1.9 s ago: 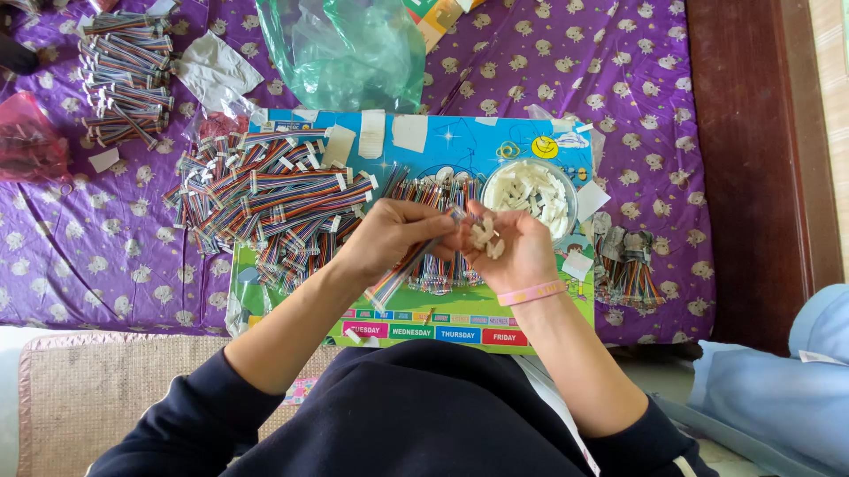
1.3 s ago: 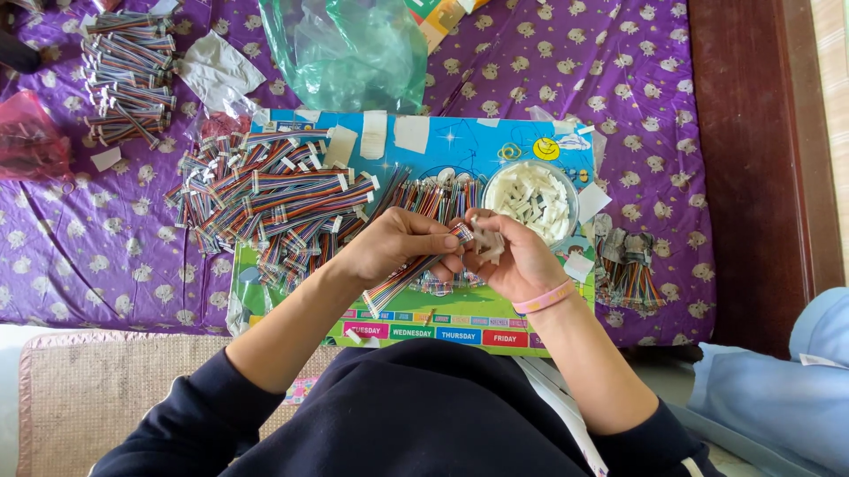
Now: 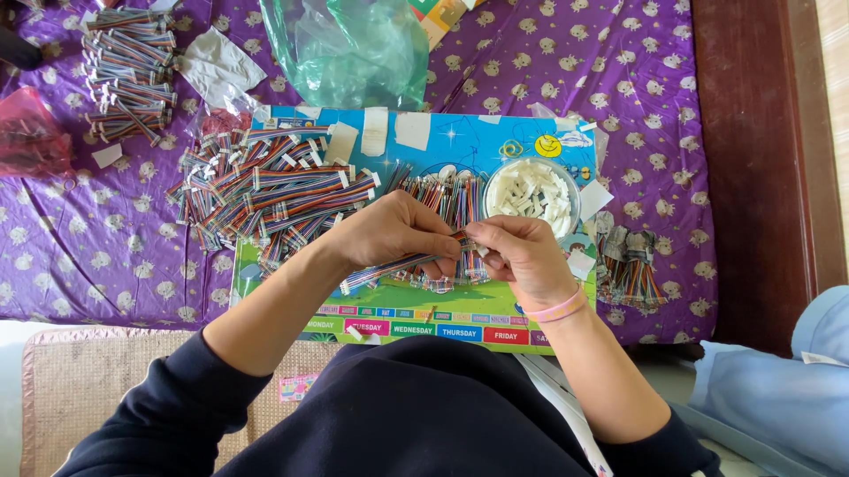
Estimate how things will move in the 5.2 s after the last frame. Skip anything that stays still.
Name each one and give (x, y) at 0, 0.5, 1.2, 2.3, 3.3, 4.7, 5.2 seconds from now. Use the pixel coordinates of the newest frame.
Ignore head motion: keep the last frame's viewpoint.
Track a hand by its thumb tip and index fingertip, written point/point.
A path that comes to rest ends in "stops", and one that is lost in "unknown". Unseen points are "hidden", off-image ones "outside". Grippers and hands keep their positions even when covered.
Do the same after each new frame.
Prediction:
multicolored ribbon cable: (403, 264) (391, 266) (393, 264) (391, 270) (401, 243) (397, 227) (347, 194)
left hand: (457, 252)/(462, 253) (450, 264)/(456, 265) (451, 265)/(457, 266) (450, 265)/(452, 272) (449, 231)/(431, 252) (457, 234)/(440, 236) (386, 191)/(381, 200)
right hand: (475, 230)/(466, 233) (470, 251)/(459, 231) (478, 258)/(467, 240) (461, 261)/(462, 250) (465, 241)/(469, 232) (472, 236)/(467, 233) (490, 227)/(484, 239)

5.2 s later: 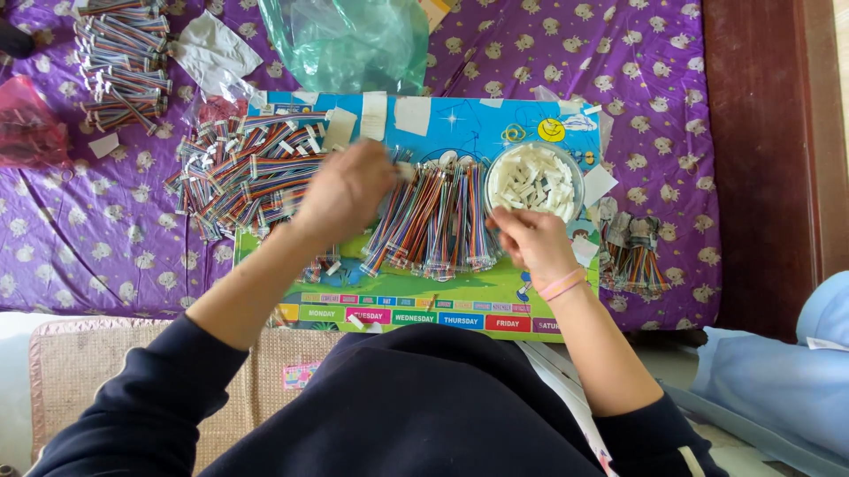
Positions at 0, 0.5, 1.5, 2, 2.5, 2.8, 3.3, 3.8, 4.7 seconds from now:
multicolored ribbon cable: (348, 179) (310, 182) stops
multicolored ribbon cable: hidden hidden (456, 174) (446, 202) (441, 252) (440, 255) (434, 255) (411, 245) (412, 248)
left hand: (388, 176)/(383, 185) (468, 240)/(461, 245) (474, 212)/(479, 222) (451, 139)/(463, 145) (478, 220)/(474, 225) (477, 222)/(473, 227) (471, 220)/(470, 227) (451, 207)/(456, 212) (460, 240)/(465, 242)
right hand: (495, 212)/(489, 224) (475, 253)/(489, 258) (457, 244)/(468, 262) (456, 269)/(461, 289) (480, 181)/(489, 226) (480, 179)/(492, 228) (481, 181)/(491, 231) (491, 212)/(469, 199) (471, 224)/(460, 214)

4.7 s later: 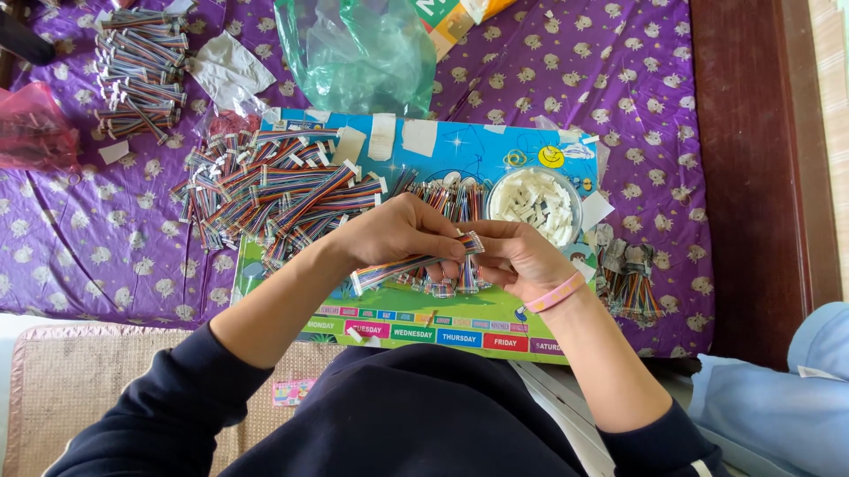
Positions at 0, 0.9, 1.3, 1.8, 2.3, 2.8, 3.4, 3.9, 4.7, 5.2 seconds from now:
multicolored ribbon cable: (414, 262) (395, 250) (394, 254) (393, 261) (402, 259) (406, 253) (402, 250) (416, 238) (407, 220) (407, 220)
left hand: (461, 256)/(466, 258) (451, 253)/(456, 257) (450, 260)/(456, 262) (452, 264)/(456, 264) (455, 242)/(460, 246) (461, 236)/(466, 240) (455, 237)/(457, 238) (466, 227)/(472, 227) stops
right hand: (471, 241)/(460, 232) (474, 248)/(464, 235) (471, 251)/(464, 241) (472, 253)/(463, 246) (473, 241)/(462, 238) (481, 223)/(467, 224) (482, 223)/(470, 222) (472, 223)/(463, 194) (492, 212)/(478, 196) (492, 212)/(477, 195)

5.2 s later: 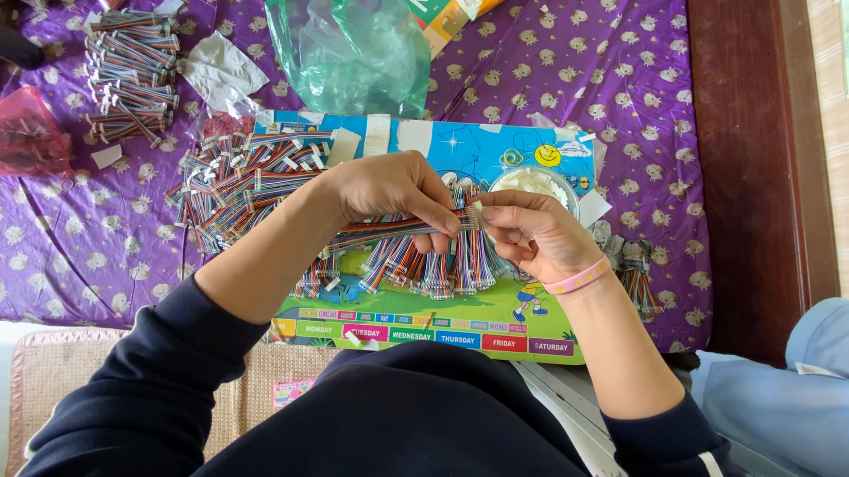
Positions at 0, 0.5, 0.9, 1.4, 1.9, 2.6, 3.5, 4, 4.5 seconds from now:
multicolored ribbon cable: (402, 227) (401, 232) (400, 236) (398, 239) (395, 246) (402, 239) (399, 219) (399, 220) (298, 179)
left hand: (457, 232)/(461, 231) (457, 232)/(463, 233) (456, 233)/(462, 234) (456, 236)/(461, 236) (456, 238)/(457, 243) (465, 231)/(468, 245) (456, 213)/(450, 229) (453, 212)/(442, 232) (342, 182)/(338, 179)
right hand: (487, 216)/(472, 199) (488, 220)/(473, 203) (487, 220)/(472, 202) (482, 224)/(470, 208) (476, 229)/(470, 223) (473, 229)/(473, 224) (474, 219)/(473, 214) (467, 218)/(467, 213) (470, 260)/(492, 280)

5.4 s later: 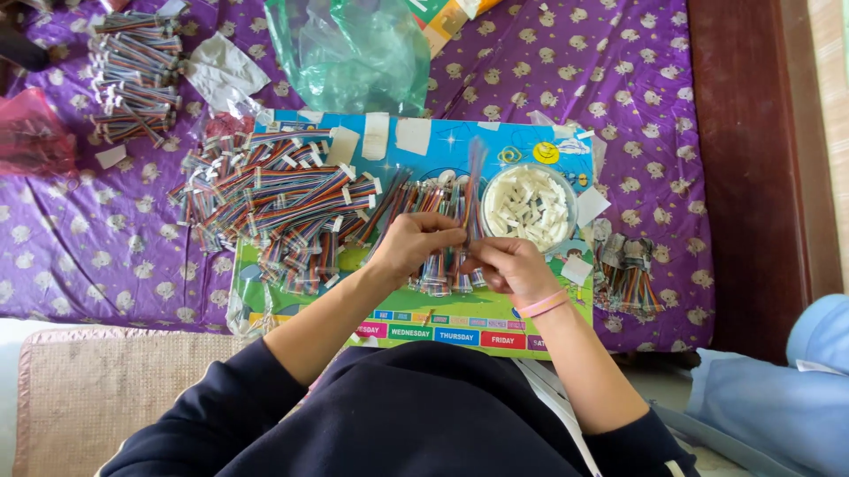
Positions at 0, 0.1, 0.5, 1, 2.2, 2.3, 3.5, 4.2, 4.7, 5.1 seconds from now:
multicolored ribbon cable: (474, 196) (459, 186) (437, 183) (440, 225) (415, 252) (415, 259) (395, 246) (393, 251) (393, 262) (394, 252)
left hand: (465, 235)/(462, 231) (474, 236)/(475, 235) (460, 189)/(470, 196) (458, 163)/(465, 176) (454, 221)/(461, 229) (459, 235)/(462, 241) (447, 243)/(453, 247) (448, 250)/(455, 254) (453, 249)/(455, 258) (445, 246)/(451, 263)
right hand: (468, 245)/(463, 249) (461, 243)/(457, 243) (457, 241)/(462, 247) (483, 222)/(466, 235) (485, 224)/(470, 206) (478, 233)/(465, 212) (474, 238)/(464, 221) (471, 240)/(465, 233) stops

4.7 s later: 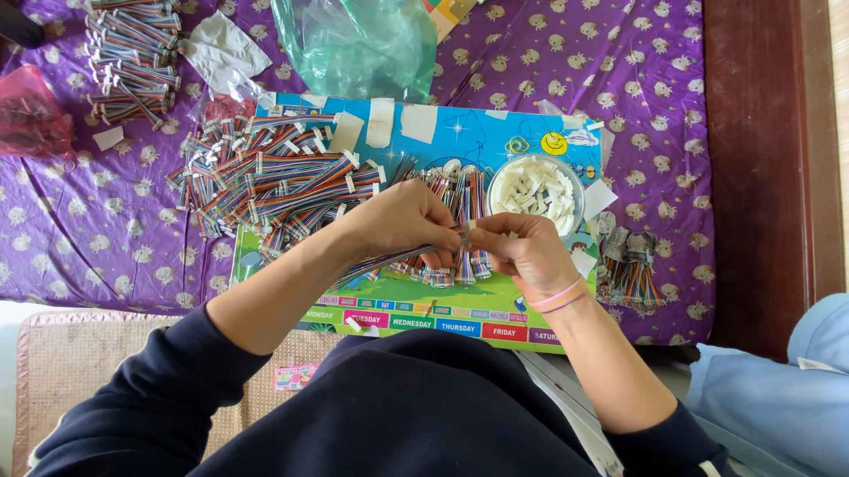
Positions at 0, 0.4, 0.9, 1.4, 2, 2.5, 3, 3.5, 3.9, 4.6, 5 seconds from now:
multicolored ribbon cable: (398, 254) (400, 244) (402, 231) (400, 236) (330, 215) stops
multicolored ribbon cable: hidden hidden hidden hidden hidden (471, 179) (445, 179) (442, 247) (441, 246) (435, 244) (434, 239)
left hand: (460, 241)/(461, 251) (451, 239)/(457, 256) (458, 229)/(459, 252) (451, 235)/(439, 246) (416, 221)/(412, 214) (475, 223)/(479, 229) (453, 156)/(464, 168) (485, 211)/(487, 220) (484, 212)/(482, 218) (484, 208)/(484, 216) (480, 207)/(482, 211)
right hand: (472, 234)/(471, 228) (474, 237)/(473, 227) (473, 230)/(474, 222) (464, 230)/(466, 224) (451, 279)/(478, 298) (471, 236)/(464, 236) (456, 241)/(462, 248) (488, 173)/(509, 223) (490, 182)/(486, 212) (492, 182)/(492, 221) (492, 181)/(501, 238)

